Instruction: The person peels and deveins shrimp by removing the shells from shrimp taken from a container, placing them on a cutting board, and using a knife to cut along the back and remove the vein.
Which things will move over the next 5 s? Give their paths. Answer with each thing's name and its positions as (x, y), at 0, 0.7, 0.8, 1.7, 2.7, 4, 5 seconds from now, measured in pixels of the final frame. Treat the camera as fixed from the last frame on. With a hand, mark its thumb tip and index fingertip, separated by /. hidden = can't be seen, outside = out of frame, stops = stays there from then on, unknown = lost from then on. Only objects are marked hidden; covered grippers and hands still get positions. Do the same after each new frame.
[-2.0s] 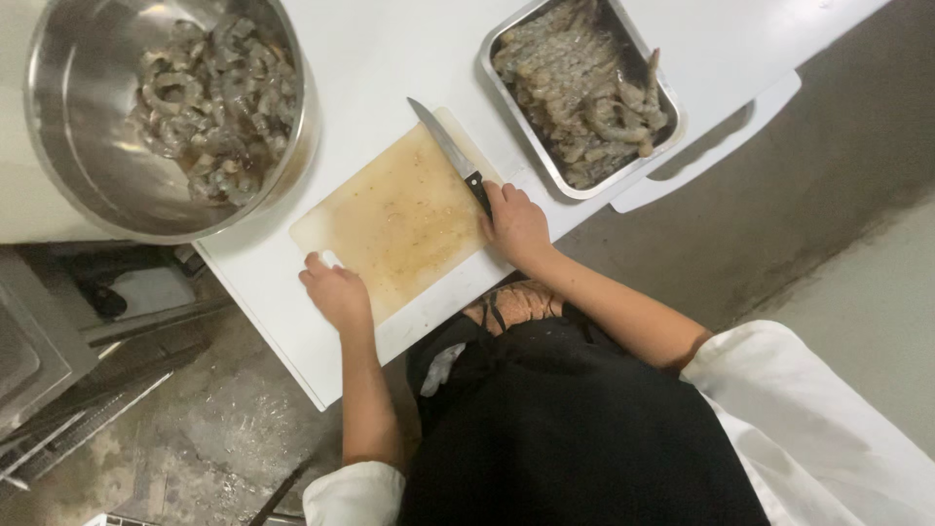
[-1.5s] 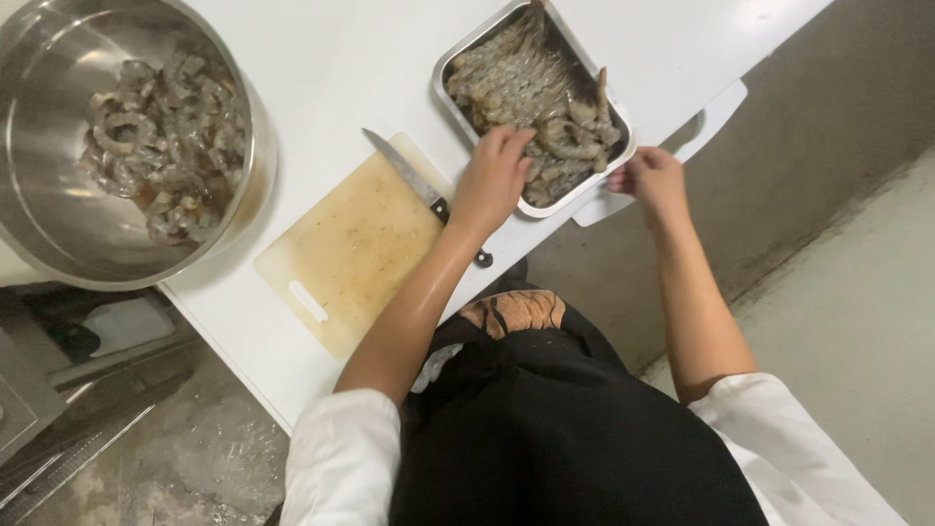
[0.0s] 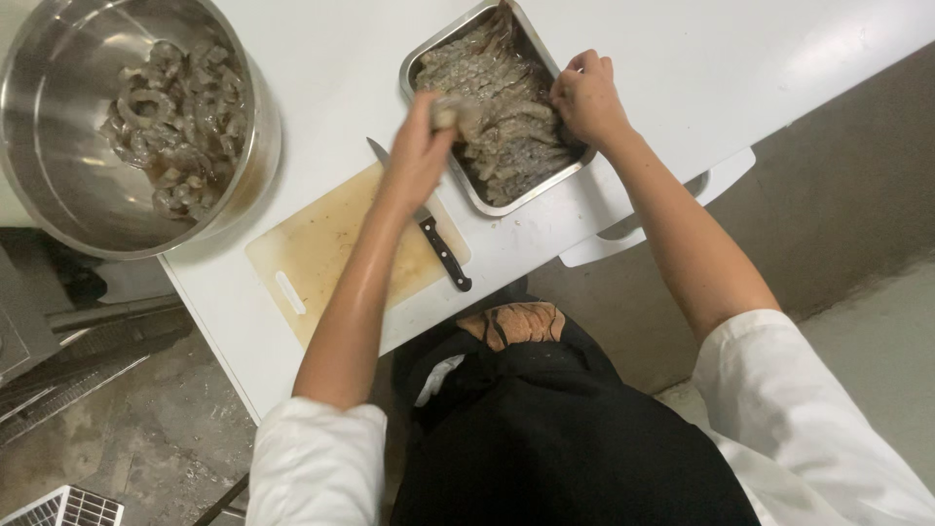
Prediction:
black-handled knife: (422, 218) (422, 218) (422, 218) (422, 218) (422, 218) (422, 218) (386, 194)
small bunch of raw shrimp: (453, 114) (324, 233) (322, 232) (320, 231) (303, 237) stops
raw grey shrimp: hidden hidden hidden (581, 127) (475, 196) (387, 254) (391, 253)
raw grey shrimp: (564, 99) (550, 97) (550, 86) (340, 207) stops
raw grey shrimp: hidden hidden (550, 92) (347, 214) stops
left hand: (453, 122)/(454, 107) (328, 242)/(312, 231) (326, 242)/(313, 232) (318, 258)/(307, 224) (354, 259)/(331, 230) (384, 267)/(375, 251) (387, 264)/(381, 257)
right hand: (557, 108)/(557, 99) (552, 115)/(540, 93) (559, 92)/(553, 79) (487, 146)/(480, 134) (477, 174)/(473, 162) (389, 264)/(378, 251) (394, 260)/(385, 246)

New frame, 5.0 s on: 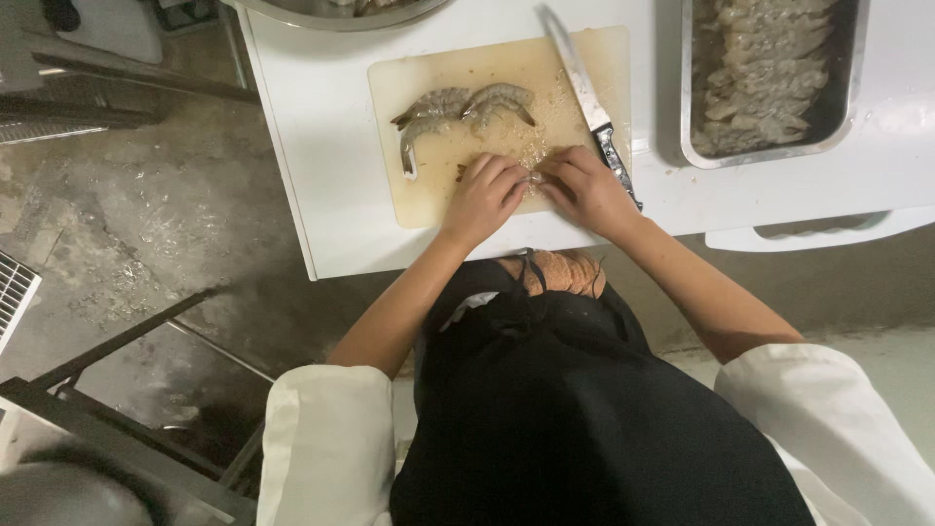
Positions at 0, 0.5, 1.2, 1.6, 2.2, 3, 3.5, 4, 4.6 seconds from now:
raw grey shrimp: (532, 177) (527, 177) (519, 182) (517, 181) (504, 182) (517, 181) (522, 178) stops
left hand: (524, 187)/(521, 177) (525, 188)/(522, 178) (516, 193)/(511, 182) (513, 195)/(508, 181) (499, 193)/(498, 184) (509, 193)/(503, 173) (516, 189)/(513, 179) stops
right hand: (543, 188)/(543, 168) (534, 189)/(536, 175) (524, 193)/(524, 179) (523, 192)/(522, 177) (511, 193)/(508, 180) (524, 196)/(524, 175) (526, 190)/(527, 174) (527, 191)/(526, 178) (535, 190)/(535, 178)

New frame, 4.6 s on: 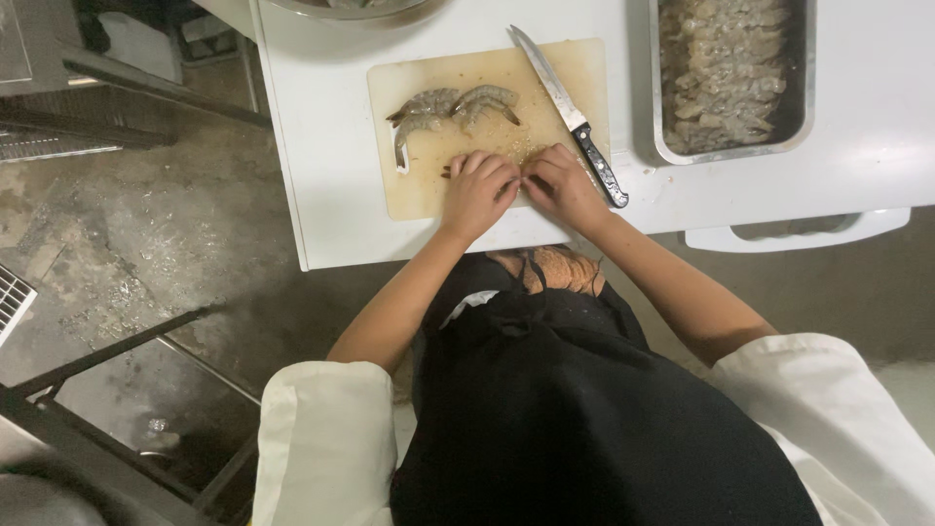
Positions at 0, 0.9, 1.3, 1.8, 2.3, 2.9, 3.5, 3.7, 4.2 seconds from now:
raw grey shrimp: (520, 174) (513, 180) (506, 182) (524, 185) (582, 171) (705, 44) hidden hidden hidden
raw grey shrimp: (486, 94) (486, 94) (486, 94) (486, 94) (486, 94) (486, 94) (486, 94) (486, 99) (490, 163)
left hand: (516, 186)/(514, 178) (502, 189)/(502, 177) (501, 189)/(500, 180) (499, 198)/(501, 178) (581, 195)/(581, 152) (671, 58)/(676, 26) (468, 103)/(462, 79) (484, 104)/(478, 89) (482, 171)/(482, 157)
right hand: (527, 187)/(528, 175) (527, 189)/(528, 175) (515, 198)/(518, 183) (548, 189)/(553, 179) (581, 178)/(585, 173) (741, 55)/(766, 41) (502, 102)/(499, 87) (504, 100)/(506, 88) (505, 176)/(502, 160)

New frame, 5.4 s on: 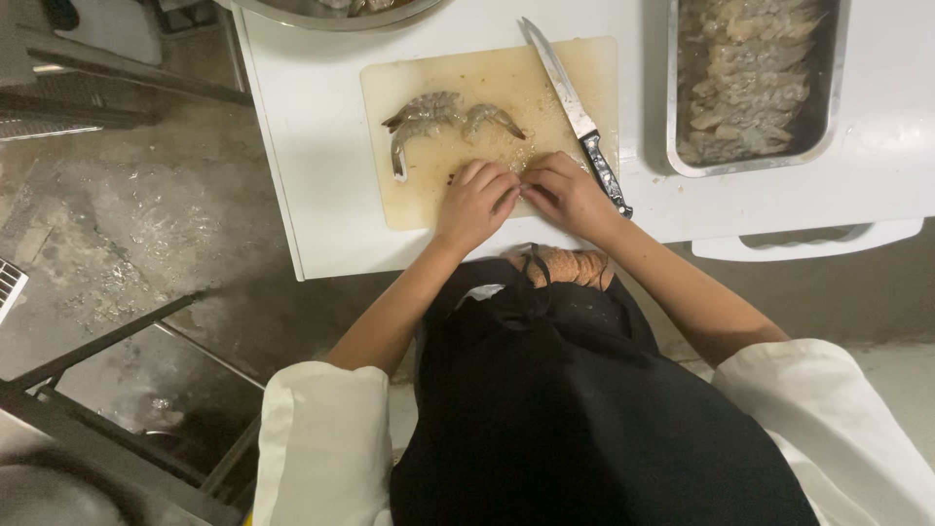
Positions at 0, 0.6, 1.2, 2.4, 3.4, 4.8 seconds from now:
raw grey shrimp: (520, 184) (502, 190) (507, 185) (491, 186) (503, 187) (574, 167)
left hand: (516, 193)/(513, 184) (498, 198)/(495, 183) (503, 192)/(501, 181) (485, 196)/(484, 186) (500, 196)/(496, 188) (579, 181)/(576, 150)
right hand: (525, 196)/(523, 180) (512, 199)/(508, 179) (512, 196)/(510, 184) (496, 196)/(495, 186) (509, 201)/(509, 185) (563, 189)/(567, 167)

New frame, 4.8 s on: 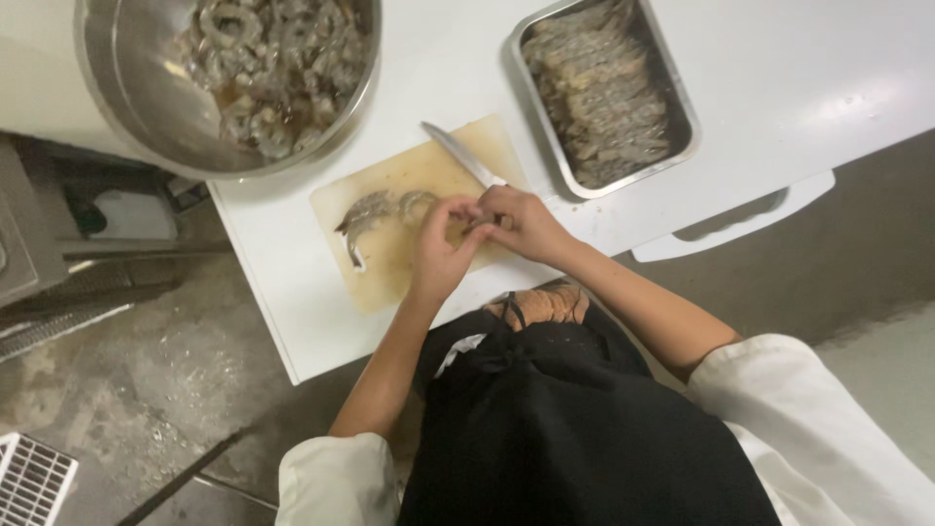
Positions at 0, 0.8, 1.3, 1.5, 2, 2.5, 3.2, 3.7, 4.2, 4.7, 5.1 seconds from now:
raw grey shrimp: (481, 218) (564, 97) hidden hidden hidden hidden hidden hidden hidden hidden hidden
raw grey shrimp: (418, 200) (418, 200) (384, 198) (381, 209) (390, 239) (417, 239) (425, 238) (424, 238) (417, 243) stops
left hand: (487, 228)/(473, 204) (483, 125)/(472, 105) (391, 208)/(386, 194) (396, 215)/(385, 205) (401, 246)/(403, 233) (428, 251)/(418, 229) (432, 248)/(426, 239) (434, 247)/(428, 238) (428, 252)/(420, 235) (424, 252)/(420, 242) (425, 252)/(420, 243)
right hand: (481, 237)/(479, 219) (614, 92)/(629, 74) (415, 200)/(396, 187) (408, 202)/(397, 190) (406, 231)/(400, 225) (441, 247)/(432, 227) (442, 245)/(437, 233) (442, 247)/(438, 235) (437, 247)/(433, 235) (433, 249)/(426, 238) (432, 251)/(426, 241)

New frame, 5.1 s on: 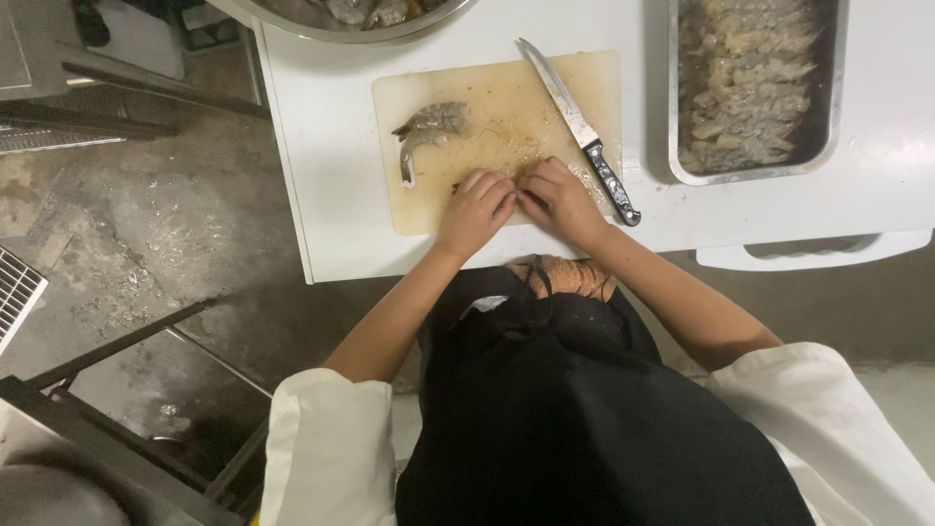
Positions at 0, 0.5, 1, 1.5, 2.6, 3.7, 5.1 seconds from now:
raw grey shrimp: (516, 188) (503, 191) (497, 193) (499, 194) (515, 195) (515, 194) (740, 28)
left hand: (511, 198)/(510, 186) (498, 198)/(497, 188) (493, 202)/(491, 191) (495, 202)/(491, 193) (510, 205)/(505, 193) (515, 205)/(509, 181) (592, 60)/(598, 35)
right hand: (521, 200)/(520, 187) (507, 203)/(507, 189) (502, 204)/(502, 192) (505, 203)/(504, 193) (523, 208)/(520, 190) (532, 201)/(532, 191) (814, 7)/outside

